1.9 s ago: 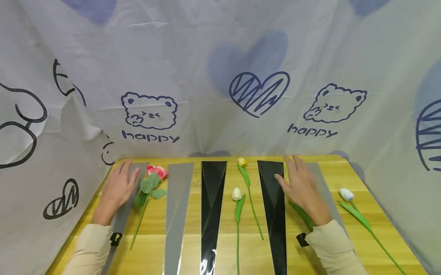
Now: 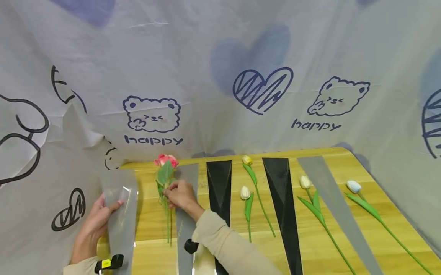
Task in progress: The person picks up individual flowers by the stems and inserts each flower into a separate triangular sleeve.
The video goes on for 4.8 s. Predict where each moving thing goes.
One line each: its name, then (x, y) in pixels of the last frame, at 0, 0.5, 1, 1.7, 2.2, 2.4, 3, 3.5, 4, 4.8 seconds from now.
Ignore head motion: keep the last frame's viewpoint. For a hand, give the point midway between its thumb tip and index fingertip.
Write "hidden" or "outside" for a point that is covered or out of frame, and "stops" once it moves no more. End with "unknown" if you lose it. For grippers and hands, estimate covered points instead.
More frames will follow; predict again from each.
pink rose: (165, 176) (231, 144) (276, 145) (305, 142) (295, 148) (283, 150) (254, 162) (265, 159) (254, 172) (257, 169)
gray triangular sleeve: (123, 218) (166, 200) (190, 205) (205, 197) (212, 196) (212, 196) (214, 198) (224, 189) (224, 191) (224, 201)
left hand: (127, 191) (160, 170) (191, 174) (207, 185) (214, 183) (216, 183) (220, 184) (223, 189) (221, 190) (221, 197)
right hand: (167, 190) (226, 160) (265, 158) (287, 148) (276, 151) (266, 155) (243, 169) (250, 167) (251, 170) (260, 159)

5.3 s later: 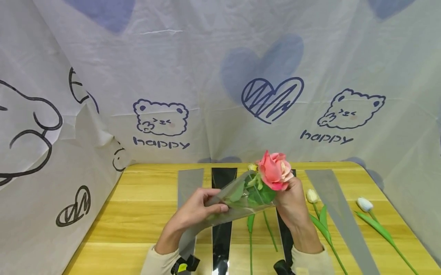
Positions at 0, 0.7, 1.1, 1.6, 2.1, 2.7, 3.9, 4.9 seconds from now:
pink rose: (259, 189) (246, 188) (240, 172) (234, 179) (242, 183) (265, 195) (266, 211) (183, 187)
gray triangular sleeve: (224, 214) (219, 219) (213, 221) (219, 238) (228, 237) (234, 243) (249, 250) (213, 248)
left hand: (228, 204) (227, 197) (225, 187) (226, 179) (236, 179) (244, 185) (250, 185) (176, 164)
right hand: (261, 170) (264, 176) (251, 176) (250, 172) (255, 174) (277, 162) (259, 168) (284, 180)

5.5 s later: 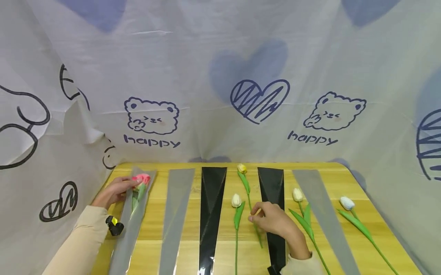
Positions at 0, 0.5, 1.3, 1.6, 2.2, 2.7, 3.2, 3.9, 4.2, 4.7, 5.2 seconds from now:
gray triangular sleeve: (132, 222) (133, 210) stops
gray triangular sleeve: (175, 218) (175, 218) (180, 210) (183, 207) (188, 210) (198, 211) (199, 212) (202, 212) (201, 212) (202, 211) (207, 213)
white tulip: (237, 225) (236, 226) (244, 207) (260, 178) (279, 163) (312, 155) (299, 154) (275, 157) (257, 165) (244, 179) (245, 178)
left hand: (142, 180) (168, 174) unknown
right hand: (246, 213) (234, 234) (245, 212) (257, 185) (272, 166) (294, 158) (282, 158) (262, 164) (247, 171) (233, 184) (237, 183)

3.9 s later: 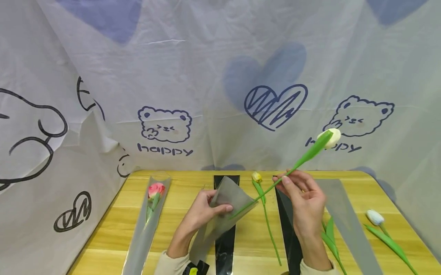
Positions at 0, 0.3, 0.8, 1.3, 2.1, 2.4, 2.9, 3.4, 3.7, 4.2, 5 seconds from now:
gray triangular sleeve: (216, 225) (215, 226) (216, 224) (223, 226) (229, 223) (232, 225) (231, 223) (232, 227) (231, 229) (233, 225) (226, 221)
white tulip: (295, 168) (274, 176) (261, 191) (262, 189) (266, 191) (265, 193) (263, 188) (256, 200) (251, 203) (254, 200) (242, 184)
left hand: (229, 202) (230, 201) (231, 202) (233, 205) (236, 209) (239, 210) (234, 211) (238, 213) (238, 214) (236, 214) (232, 200)
right hand: (279, 174) (263, 181) (249, 195) (253, 195) (259, 193) (257, 196) (276, 178) (265, 184) (262, 186) (265, 185) (256, 183)

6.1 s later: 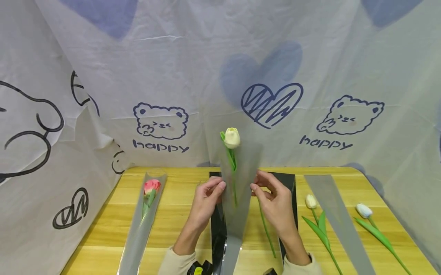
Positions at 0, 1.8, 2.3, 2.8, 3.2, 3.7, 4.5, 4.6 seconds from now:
gray triangular sleeve: (236, 208) (192, 236) (181, 224) stops
white tulip: (234, 169) (190, 203) (185, 203) stops
black triangular sleeve: (218, 229) (218, 229) (218, 229) (225, 225) (229, 222) (222, 219) (227, 223) (228, 222)
yellow tulip: (261, 210) (261, 210) (261, 210) (261, 210) (267, 206) (270, 197) (286, 171) (291, 169)
left hand: (225, 182) (186, 206) (213, 190) unknown
right hand: (249, 178) (260, 189) (262, 189) (259, 198) (257, 203) (264, 197) (280, 174) (283, 172)

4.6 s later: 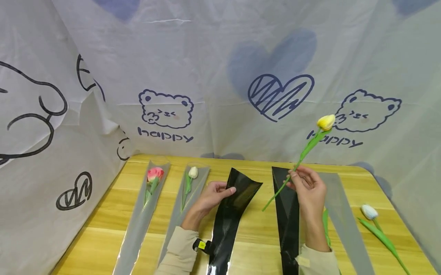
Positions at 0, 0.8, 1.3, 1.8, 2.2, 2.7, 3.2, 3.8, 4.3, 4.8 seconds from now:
black triangular sleeve: (228, 214) (226, 216) (226, 214) (225, 209) (228, 209) (235, 208) (235, 209) (235, 211) (233, 211) (237, 197)
yellow tulip: (300, 160) (293, 159) (269, 173) (277, 172) (271, 180) (271, 183) (266, 183) (257, 190) (255, 191) (248, 178)
left hand: (234, 188) (240, 189) (242, 188) (238, 194) (241, 196) (241, 195) (239, 195) (240, 197) (244, 196) (240, 185)
right hand: (288, 168) (278, 168) (257, 181) (264, 179) (261, 184) (264, 183) (286, 169) (271, 174) (272, 177) (278, 173)

